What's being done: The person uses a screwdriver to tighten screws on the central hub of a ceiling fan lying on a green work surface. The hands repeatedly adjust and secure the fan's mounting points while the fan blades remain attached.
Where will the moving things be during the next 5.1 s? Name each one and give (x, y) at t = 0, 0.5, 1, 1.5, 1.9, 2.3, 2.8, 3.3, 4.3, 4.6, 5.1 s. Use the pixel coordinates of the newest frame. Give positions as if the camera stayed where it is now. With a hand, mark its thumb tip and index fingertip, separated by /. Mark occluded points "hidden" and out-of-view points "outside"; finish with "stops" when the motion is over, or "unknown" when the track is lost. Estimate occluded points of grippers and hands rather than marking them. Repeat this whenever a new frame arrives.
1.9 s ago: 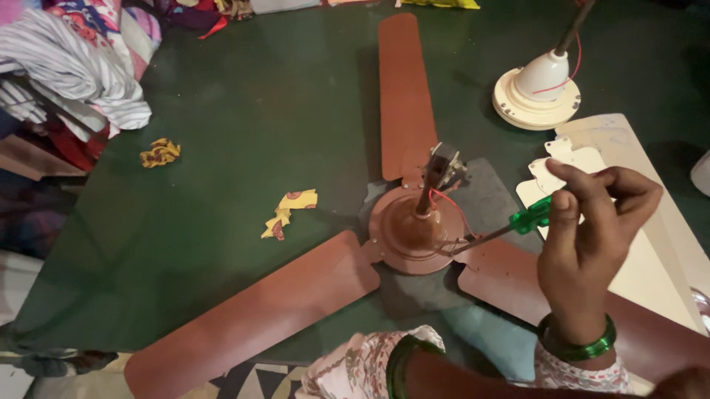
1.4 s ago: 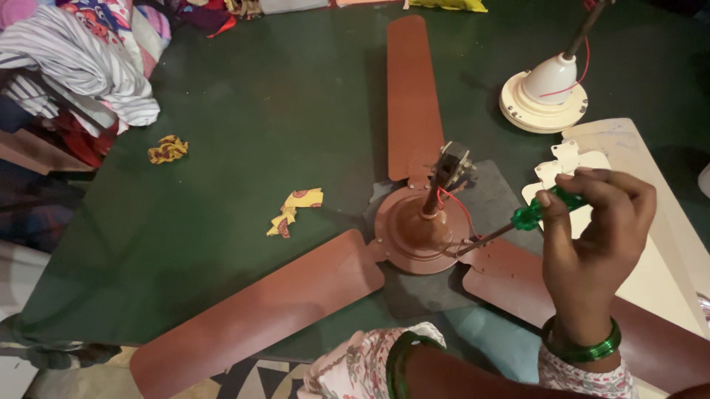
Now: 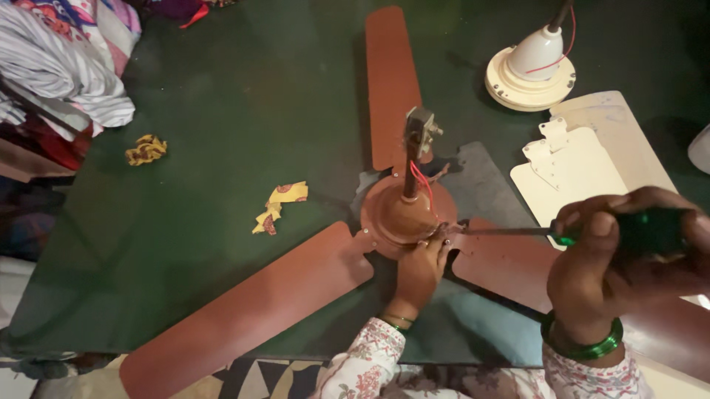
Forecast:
green-handled screwdriver: (564, 232) (581, 254) (618, 272) (612, 275) (602, 270) (623, 286) (642, 291) (640, 290) (551, 246) (544, 243) (533, 240)
red fan wire: (425, 186) (425, 186) (425, 186) (425, 186) (425, 186) (429, 191) (415, 211) (332, 171) (403, 186) stops
small metal screw: (446, 238) (443, 243) (455, 250) (437, 268) (418, 269) (424, 274) (432, 281) (443, 291) hidden hidden hidden
left hand: (448, 248)/(446, 231) (448, 245)/(442, 241) (449, 255)/(448, 247) (450, 273)/(451, 265) (431, 280)/(437, 271) (456, 251)/(462, 233) (479, 208)/(477, 202) (287, 148)/(297, 146) (459, 240)/(449, 224) stops
right hand: (593, 219)/(670, 228) (623, 243)/(675, 248) (673, 258)/(671, 258) (654, 261)/(677, 268) (643, 254)/(653, 254) outside/(677, 292) outside/(685, 300) outside/(689, 295) (606, 251)/(647, 261) (588, 252)/(633, 257) (567, 245)/(605, 247)

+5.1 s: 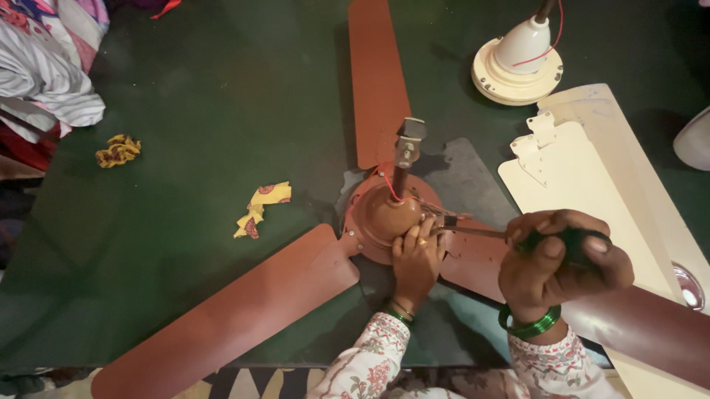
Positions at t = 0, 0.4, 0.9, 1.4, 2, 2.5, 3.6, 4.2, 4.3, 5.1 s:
green-handled screwdriver: (519, 237) (507, 233) (527, 215) (537, 208) (523, 201) (538, 196) (475, 207) (478, 193) (475, 198) (476, 221)
right hand: (553, 241)/(590, 243) (551, 231)/(577, 236) (598, 196)/(606, 200) (614, 177)/(615, 184) (581, 161)/(600, 170) (610, 161)/(618, 163) (454, 204)/(465, 203) (479, 151)/(494, 168) (473, 151)/(489, 166) (503, 181)/(506, 221)

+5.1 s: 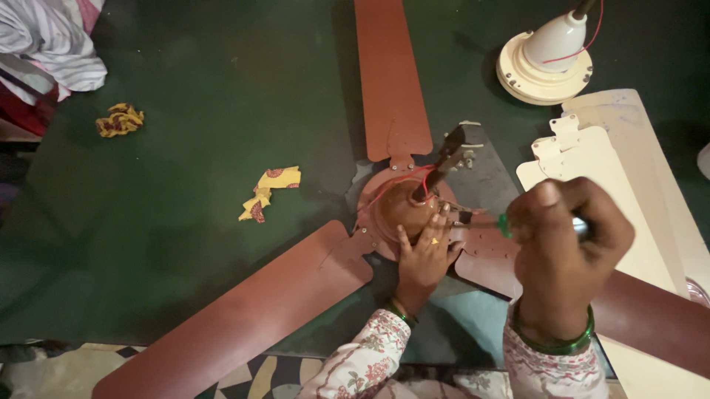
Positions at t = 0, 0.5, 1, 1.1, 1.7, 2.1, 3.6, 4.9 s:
green-handled screwdriver: (508, 225) (529, 224) (525, 227) (521, 227) (517, 239) (520, 212) (507, 201) (509, 200)
left hand: (461, 240)/(446, 216) (460, 241)/(446, 214) (461, 242)/(445, 217) (460, 242)/(444, 217) (459, 244)/(442, 222) (457, 246)/(443, 219) (438, 247)/(447, 228) (433, 260)/(444, 233)
right hand: (545, 185)/(541, 228) (579, 193)/(581, 233) (570, 201)/(578, 240) (565, 203)/(574, 242) (557, 224)/(565, 264) (561, 177)/(563, 214) (526, 174)/(532, 194) (533, 212)/(531, 227)

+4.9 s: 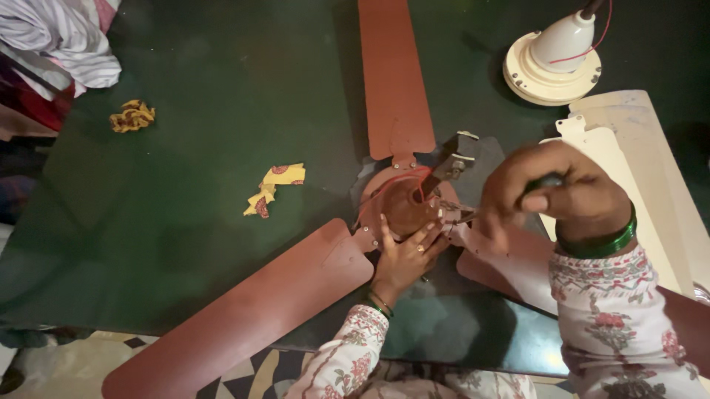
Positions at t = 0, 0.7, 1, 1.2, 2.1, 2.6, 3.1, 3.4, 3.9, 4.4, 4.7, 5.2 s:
green-handled screwdriver: (505, 202) (505, 194) (511, 205) (473, 203) (519, 202) (533, 211) (518, 203) (545, 204) (550, 214) (549, 214) (532, 217) (544, 200)
right hand: (528, 214)/(526, 229) (549, 162)/(533, 190) (565, 205)/(548, 215) (480, 224)/(482, 225) (605, 191)/(579, 180) (616, 170)/(597, 194) (593, 159)/(576, 191) (653, 149)/(619, 185) (674, 168)/(634, 199) (667, 171)/(625, 202) (626, 181)/(599, 202) (631, 153)/(620, 180)

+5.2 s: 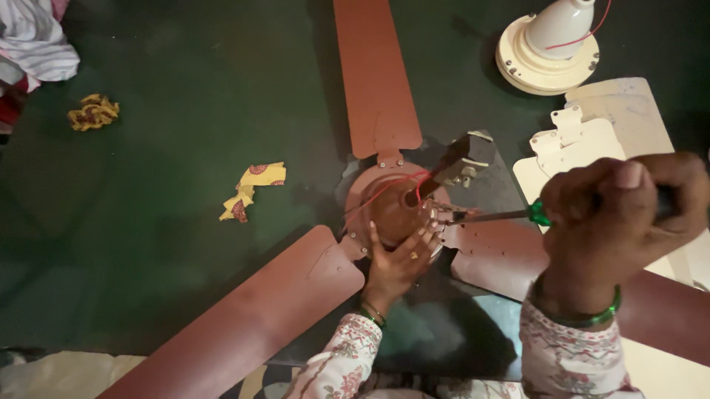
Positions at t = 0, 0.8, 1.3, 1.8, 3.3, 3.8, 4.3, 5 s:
green-handled screwdriver: (539, 212) (544, 208) (528, 228) (536, 206) (585, 214) (592, 206) (583, 208) (545, 216)
right hand: (637, 163)/(623, 189) (635, 189)/(636, 176) (653, 183)/(596, 230) (661, 152)/(598, 179) outside/(681, 191) outside/(681, 191) outside/(678, 192) (693, 200)/(647, 189)

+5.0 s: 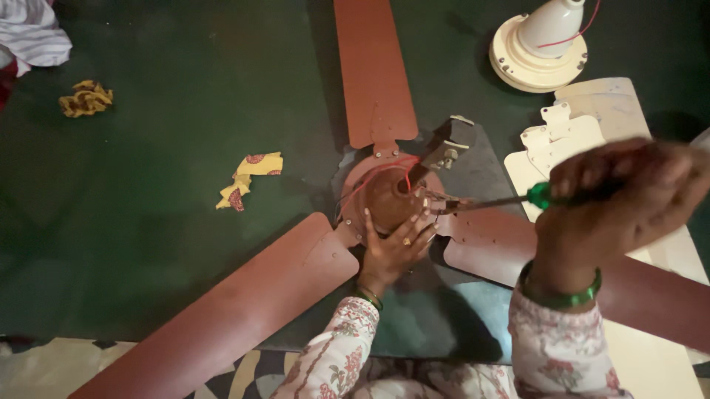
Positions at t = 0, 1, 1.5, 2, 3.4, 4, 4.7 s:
green-handled screwdriver: (539, 195) (535, 174) (525, 156) (531, 161) (543, 162) (533, 168) (539, 173)
right hand: (679, 174)/(636, 168) (652, 122)/(600, 145) (606, 96)/(600, 102) (639, 88)/(612, 109) (617, 119)/(639, 99) (587, 137)/(626, 124) (616, 147)/(648, 143)

